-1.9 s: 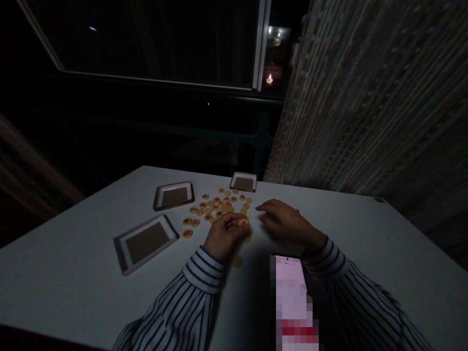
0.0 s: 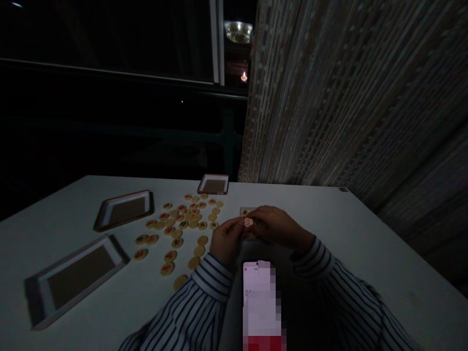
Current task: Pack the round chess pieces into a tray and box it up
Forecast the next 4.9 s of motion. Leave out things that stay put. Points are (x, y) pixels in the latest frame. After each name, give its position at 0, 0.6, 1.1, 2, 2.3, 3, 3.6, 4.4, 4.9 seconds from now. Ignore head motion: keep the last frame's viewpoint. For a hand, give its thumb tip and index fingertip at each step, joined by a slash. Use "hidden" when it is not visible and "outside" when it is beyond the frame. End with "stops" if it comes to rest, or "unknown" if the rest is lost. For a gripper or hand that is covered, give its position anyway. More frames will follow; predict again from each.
round wooden chess piece with red character: (249, 222) (266, 209) (269, 212) stops
left hand: (246, 222)/(246, 220) (241, 227)/(242, 221) (242, 233)/(244, 225) stops
right hand: (250, 226)/(245, 221) (267, 214)/(262, 208) (270, 215)/(267, 212) (270, 218)/(267, 214) (270, 219)/(267, 216) (270, 216)/(267, 214) (270, 218)/(267, 219) (271, 219)/(267, 218) (273, 215)/(270, 216)

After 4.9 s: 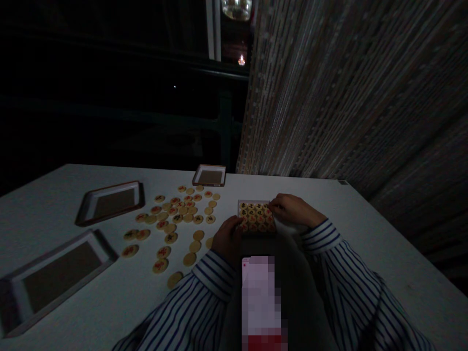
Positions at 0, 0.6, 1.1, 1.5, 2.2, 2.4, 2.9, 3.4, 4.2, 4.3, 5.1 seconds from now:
left hand: (239, 228)/(242, 220) (238, 230)/(243, 222) (239, 231)/(242, 222) (239, 231)/(242, 221) (239, 232)/(242, 223) (238, 232)/(242, 223) (239, 232)/(242, 222) (240, 232)/(242, 222) (241, 232)/(244, 223) (242, 231)/(246, 223) (235, 240)/(239, 239)
right hand: (273, 208)/(270, 209) (278, 220)/(275, 210) (277, 239)/(273, 222) (278, 237)/(272, 223) (279, 236)/(272, 223) (279, 236)/(272, 224) (278, 237)/(272, 222) (274, 237)/(273, 220) (274, 235)/(271, 221) (275, 235)/(271, 221) (283, 227)/(281, 216)

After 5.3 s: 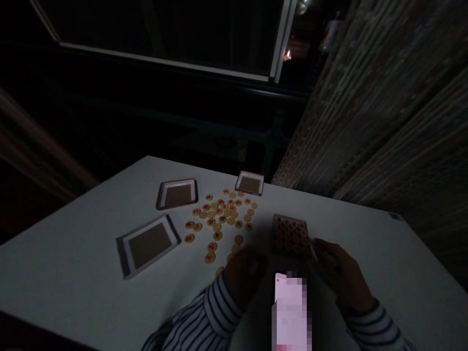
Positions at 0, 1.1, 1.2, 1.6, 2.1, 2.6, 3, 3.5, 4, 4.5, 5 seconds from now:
round wooden chess piece with red character: hidden hidden hidden hidden hidden hidden (208, 203) (210, 200) (232, 215) (256, 231) (276, 237)
left hand: (261, 262)/(266, 260) (199, 218)/(203, 214) (201, 215)/(205, 211) (204, 208)/(208, 210) (208, 207)/(207, 211) (208, 207)/(207, 211) (208, 204)/(208, 206) (212, 202)/(213, 196) (236, 218)/(237, 208) (259, 234)/(261, 228) (282, 242)/(281, 236)
right hand: (319, 254)/(315, 241) (257, 229)/(254, 226) (250, 227)/(249, 223) (234, 216)/(235, 216) (224, 216)/(226, 214) (225, 218)/(224, 215) (229, 219)/(229, 215) (239, 231)/(237, 224) (252, 251)/(247, 242) (276, 246)/(270, 236) (291, 243)/(286, 236)

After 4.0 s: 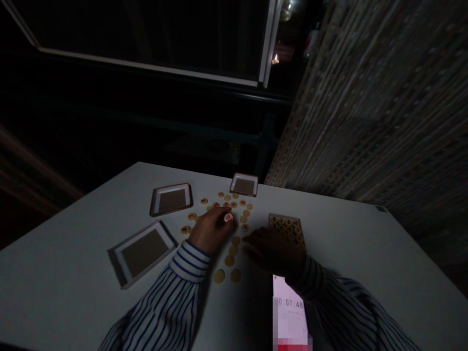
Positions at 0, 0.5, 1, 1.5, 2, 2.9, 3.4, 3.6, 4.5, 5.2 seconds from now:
round wooden chess piece with red character: (228, 217) (252, 232) (272, 236) (280, 234) (281, 225) (288, 208) (289, 209) (289, 209) (288, 209) (293, 216)
left hand: (232, 220)/(232, 211) (255, 234)/(257, 228) (277, 240)/(276, 235) (282, 237)/(280, 235) (282, 226)/(283, 226) (288, 209)/(290, 208) (289, 211)/(291, 211) (288, 212)/(290, 211) (287, 212)/(288, 211) (273, 215)/(273, 210)
right hand: (248, 252)/(243, 243) (272, 245)/(266, 236) (286, 241)/(281, 235) (293, 237)/(286, 229) (291, 228)/(282, 225) (294, 220)/(288, 207) (293, 217)/(288, 209) (292, 218)/(288, 210) (292, 218)/(287, 210) (296, 224)/(291, 219)

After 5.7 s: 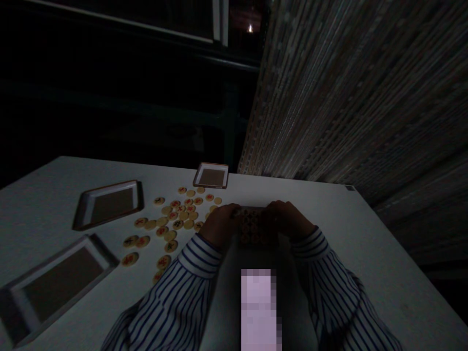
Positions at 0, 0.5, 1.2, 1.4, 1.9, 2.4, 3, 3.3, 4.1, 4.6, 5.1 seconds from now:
right hand: (268, 219)/(264, 217) (268, 220)/(264, 218) (267, 220)/(265, 220) (268, 220)/(266, 220) (269, 220)/(266, 220) (270, 218)/(268, 218) (279, 212)/(276, 213) (279, 213)/(276, 212) (269, 221)/(265, 220) stops

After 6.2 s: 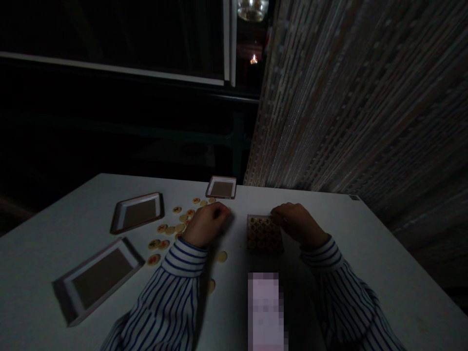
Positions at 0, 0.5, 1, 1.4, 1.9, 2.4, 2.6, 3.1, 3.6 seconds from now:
left hand: (229, 212)/(229, 215) (178, 211)/(180, 212) (140, 224)/(148, 222) (139, 237)/(145, 232) (165, 249)/(173, 238) (173, 248)/(177, 240) (174, 246)/(178, 240) (172, 241)/(176, 235) (171, 243)/(173, 231)
right hand: (274, 215)/(274, 218) (266, 219)/(265, 221) (252, 218)/(252, 219) (224, 226)/(226, 227) (187, 235)/(185, 233) (184, 238)/(178, 235) (183, 239)/(179, 236) (182, 236)/(174, 236) (181, 236)/(173, 235)

